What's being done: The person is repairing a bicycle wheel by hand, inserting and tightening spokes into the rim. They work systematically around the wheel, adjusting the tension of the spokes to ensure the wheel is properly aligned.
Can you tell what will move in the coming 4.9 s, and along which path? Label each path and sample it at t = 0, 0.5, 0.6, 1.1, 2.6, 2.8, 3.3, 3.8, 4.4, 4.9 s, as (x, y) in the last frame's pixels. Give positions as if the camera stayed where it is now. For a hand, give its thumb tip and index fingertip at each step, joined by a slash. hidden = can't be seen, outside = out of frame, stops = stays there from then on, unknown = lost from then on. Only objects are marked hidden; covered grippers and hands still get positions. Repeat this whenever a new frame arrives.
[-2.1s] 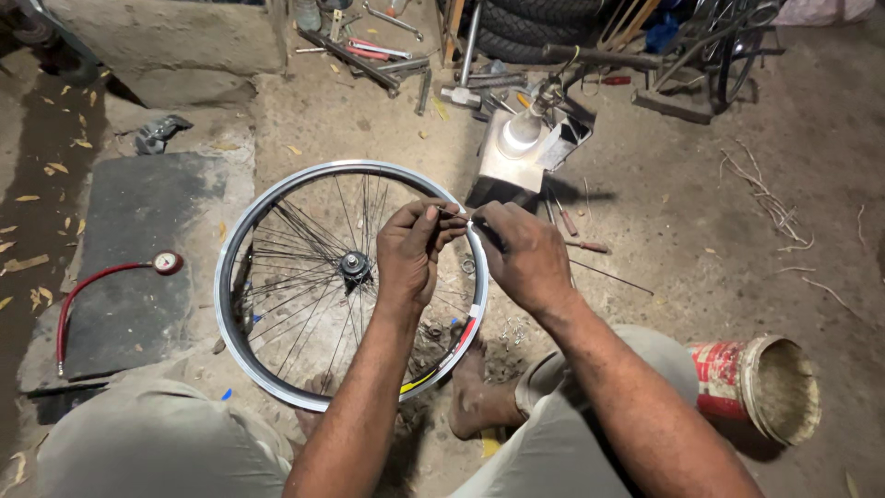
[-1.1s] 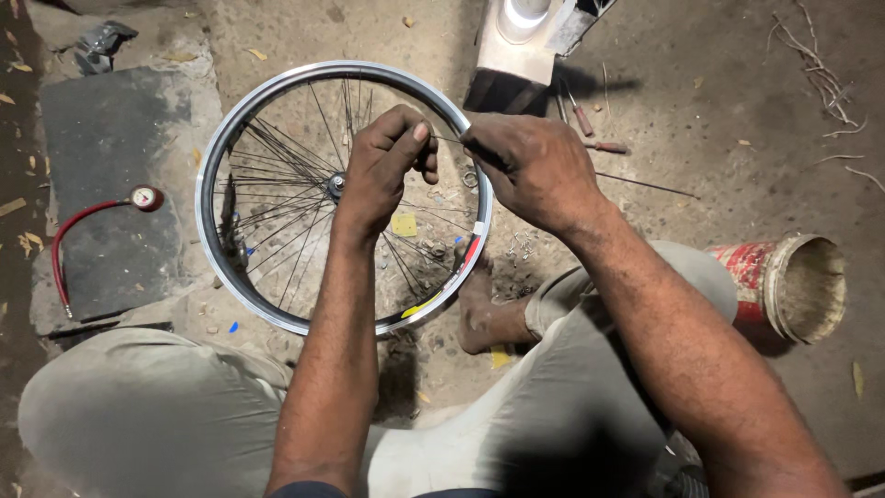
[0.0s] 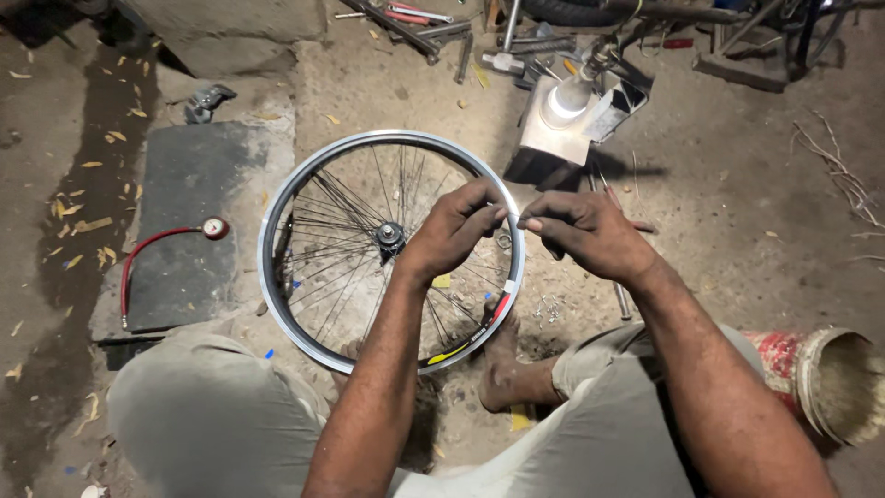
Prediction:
bicycle wheel with silver rim: (391, 250) (391, 250) (391, 250) (380, 244) (379, 261) (375, 264) (377, 263) (376, 263) (377, 263) (371, 267)
thin black loose spoke: (608, 238) (596, 239) (598, 246) hidden (566, 292) (566, 287) (565, 286) (564, 292) (562, 283) (558, 286)
left hand: (502, 213)/(507, 211) (491, 212)/(498, 216) (495, 215)/(501, 220) (505, 326)/(504, 309) (491, 287)/(499, 281) (491, 289)/(497, 284) (487, 287)/(498, 280) (488, 291)/(496, 283) (486, 289)/(498, 280) (488, 290)/(491, 284)
right hand: (529, 226)/(526, 228) (518, 222)/(521, 217) (519, 223)/(521, 218) (668, 218)/(658, 204) (525, 289)/(522, 280) (524, 290)/(520, 281) (524, 287)/(519, 279) (522, 290)/(517, 284) (520, 286)/(518, 279) (514, 291)/(517, 287)

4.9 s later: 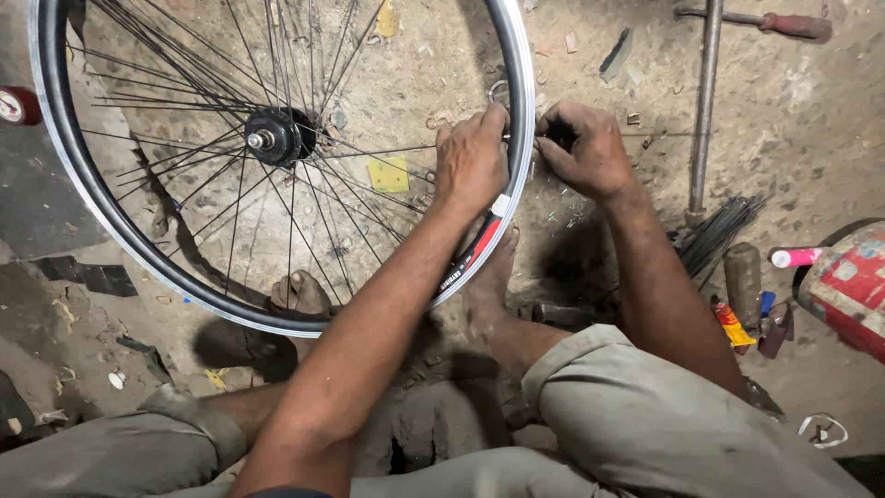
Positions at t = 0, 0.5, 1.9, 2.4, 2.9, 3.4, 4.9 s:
thin black loose spoke: (625, 134) (625, 122) (633, 127) (632, 126) (628, 127) (637, 134) (658, 130)

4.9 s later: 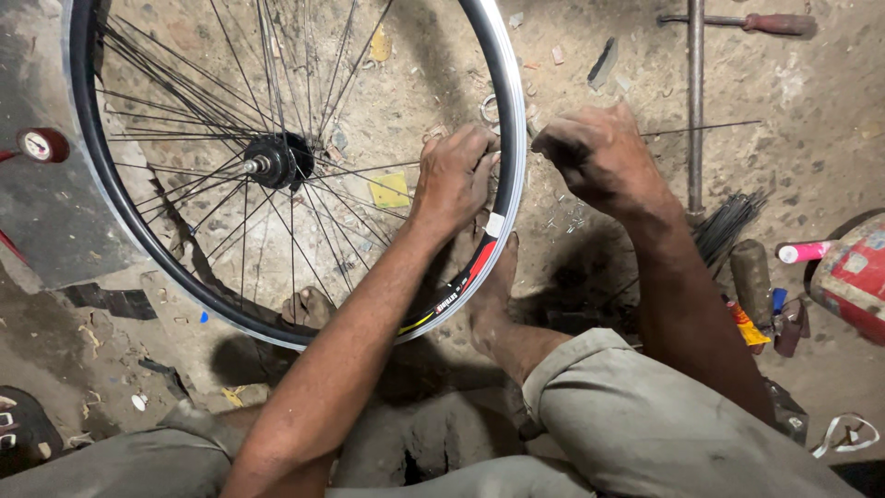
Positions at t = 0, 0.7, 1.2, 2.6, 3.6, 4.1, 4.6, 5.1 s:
bicycle wheel with silver rim: (290, 155) (292, 158) (278, 157) (299, 153) (309, 163) (300, 158) (296, 162) (304, 144)
thin black loose spoke: (647, 133) (640, 142) hidden hidden (560, 223) (555, 214) (584, 194) (567, 203)
left hand: (492, 156)/(493, 149) (493, 157)/(495, 150) (489, 154)/(491, 146) (415, 331)/(410, 309) (384, 205)/(382, 183) (380, 221)/(382, 209) (395, 225)/(387, 204) (380, 237)/(384, 212)
right hand: (543, 148)/(547, 150) (544, 128)/(553, 146) (590, 165)/(592, 162) (535, 204)/(544, 200) (535, 211)/(540, 203) (547, 203)/(553, 198) (566, 180)/(580, 177) (327, 131)/(323, 119)

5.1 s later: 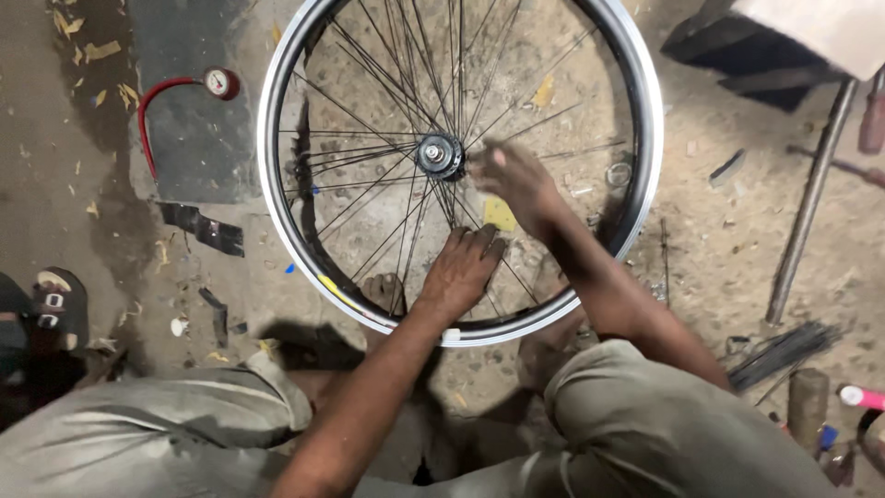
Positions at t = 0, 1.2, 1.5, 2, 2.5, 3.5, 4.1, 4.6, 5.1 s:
bicycle wheel with silver rim: (456, 159) (465, 166) (459, 178) (462, 166) (472, 171) (470, 208) (409, 409) stops
thin black loose spoke: (665, 266) (665, 266) (665, 266) (706, 322) (678, 318) hidden hidden hidden hidden
left hand: (484, 262)/(497, 242) (533, 248)/(546, 234) (542, 265)/(553, 257) (558, 302)/(585, 269) (564, 293)/(584, 279) (605, 288)/(617, 280) (618, 471)/(632, 452) (607, 486)/(645, 465) outside/(660, 496)
right hand: (496, 157)/(483, 146) (553, 273)/(550, 262) (624, 295)/(621, 288) (684, 284)/(696, 285) (652, 287)/(661, 284) (782, 361)/(777, 350) unknown

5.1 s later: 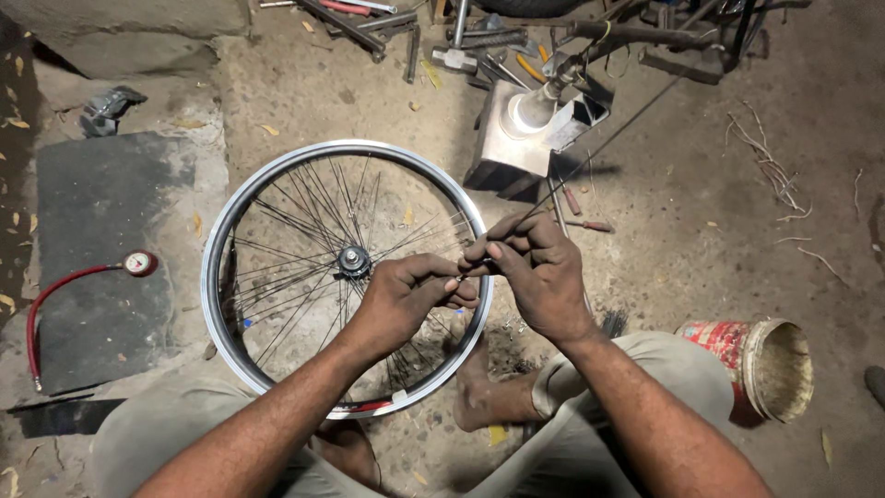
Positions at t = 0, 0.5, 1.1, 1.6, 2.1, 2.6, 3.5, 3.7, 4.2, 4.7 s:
thin black loose spoke: (578, 169) (602, 185) (610, 213) (591, 223) (593, 220) (540, 230) (531, 291) (533, 293) hidden hidden
left hand: (451, 280)/(465, 276) (447, 276)/(458, 271) (449, 269)/(453, 264) (451, 277)/(460, 293) (454, 273)/(455, 274) (441, 259)/(440, 262) (444, 267)/(442, 273) (451, 270)/(450, 271) (418, 351)/(421, 343) (444, 332)/(445, 329)
right hand: (493, 245)/(496, 231) (483, 251)/(484, 249) (495, 245)/(504, 244) (501, 255)/(510, 250) (499, 244)/(503, 238) (480, 241)/(488, 260) (474, 281)/(468, 271) (481, 280)/(477, 270) (580, 307)/(573, 301) (483, 378)/(475, 372)

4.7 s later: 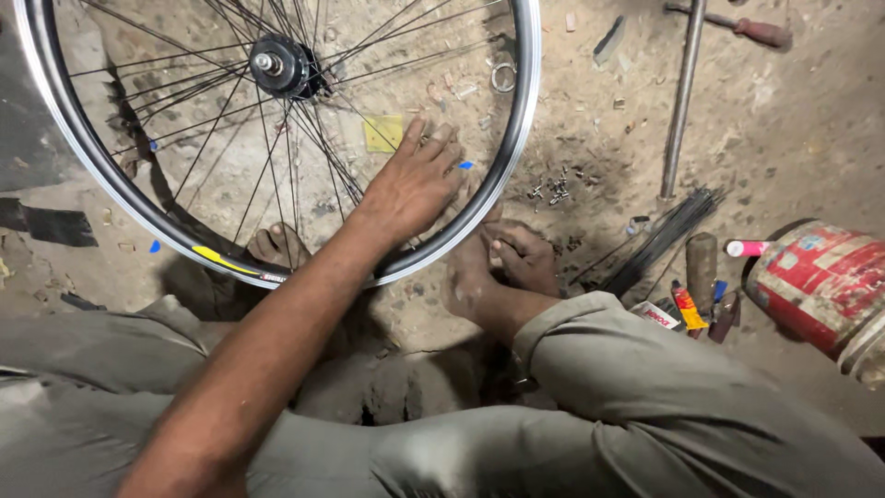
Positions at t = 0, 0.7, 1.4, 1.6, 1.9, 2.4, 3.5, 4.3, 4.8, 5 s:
left hand: (446, 188)/(451, 177) (444, 236)/(447, 205) (453, 216)/(464, 206) (449, 218)/(463, 206) (448, 222)/(461, 207) (435, 215)/(463, 206) (445, 211)/(462, 198) (452, 216)/(458, 206) (450, 219)/(466, 201) (447, 216)/(457, 209)
right hand: (493, 248)/(485, 234) (497, 238)/(490, 224) (492, 236)/(484, 222) (491, 237)/(481, 223) (494, 235)/(485, 224) (493, 236)/(491, 229) (477, 237)/(478, 231) stops

